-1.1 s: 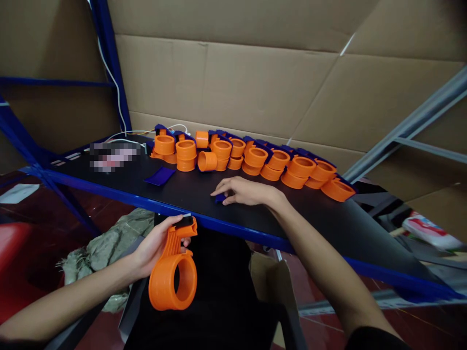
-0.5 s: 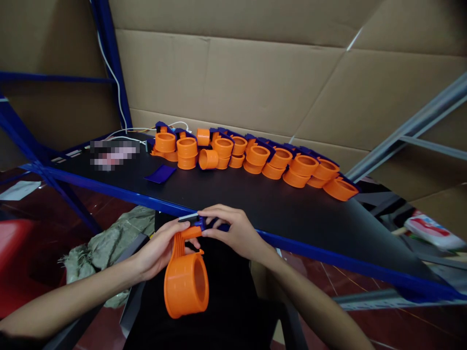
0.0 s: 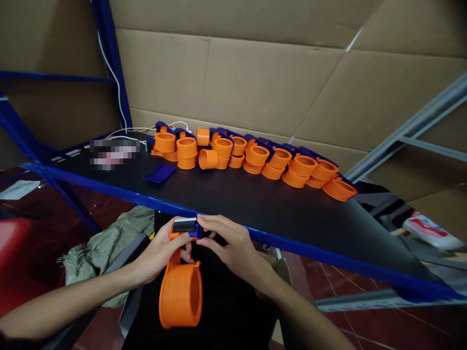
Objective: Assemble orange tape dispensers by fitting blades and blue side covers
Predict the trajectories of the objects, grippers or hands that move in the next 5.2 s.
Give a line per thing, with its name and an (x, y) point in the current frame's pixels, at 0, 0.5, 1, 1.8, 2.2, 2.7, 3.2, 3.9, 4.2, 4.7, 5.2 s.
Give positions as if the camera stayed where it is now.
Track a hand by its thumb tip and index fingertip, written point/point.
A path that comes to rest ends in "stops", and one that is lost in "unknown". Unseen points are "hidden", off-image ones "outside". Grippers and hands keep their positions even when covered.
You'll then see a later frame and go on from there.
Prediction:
orange tape dispenser body: (181, 279) (184, 285) (190, 262) (170, 232) (167, 237) (175, 236) (189, 236) (196, 242) (194, 243) (187, 239) (184, 259)
small blue side cover: (198, 230) (197, 232) (197, 223) (139, 202) (151, 209) (155, 209) (168, 216) (169, 219) (169, 220) (170, 242) (174, 283)
large blue cover plate: (161, 173) (161, 173) (161, 173) (161, 173) (161, 173) (180, 192) (207, 211) (203, 224) (203, 224) (203, 234) (211, 261)
left hand: (195, 232)/(194, 225) (190, 244)/(193, 222) (180, 227)/(186, 195) (140, 191)/(169, 186) (157, 201)/(161, 187) (160, 203)/(162, 191) (173, 208)/(170, 197) (173, 213)/(173, 201) (173, 213)/(172, 201) (184, 243)/(174, 207) (188, 282)/(184, 232)
right hand: (201, 239)/(196, 222) (201, 242)/(197, 231) (214, 223)/(202, 215) (178, 221)/(175, 221) (172, 189)/(165, 173) (181, 208)/(180, 200) (220, 200)/(209, 194) (212, 211)/(201, 208) (212, 211)/(200, 209) (210, 221)/(202, 221) (205, 236)/(209, 241)

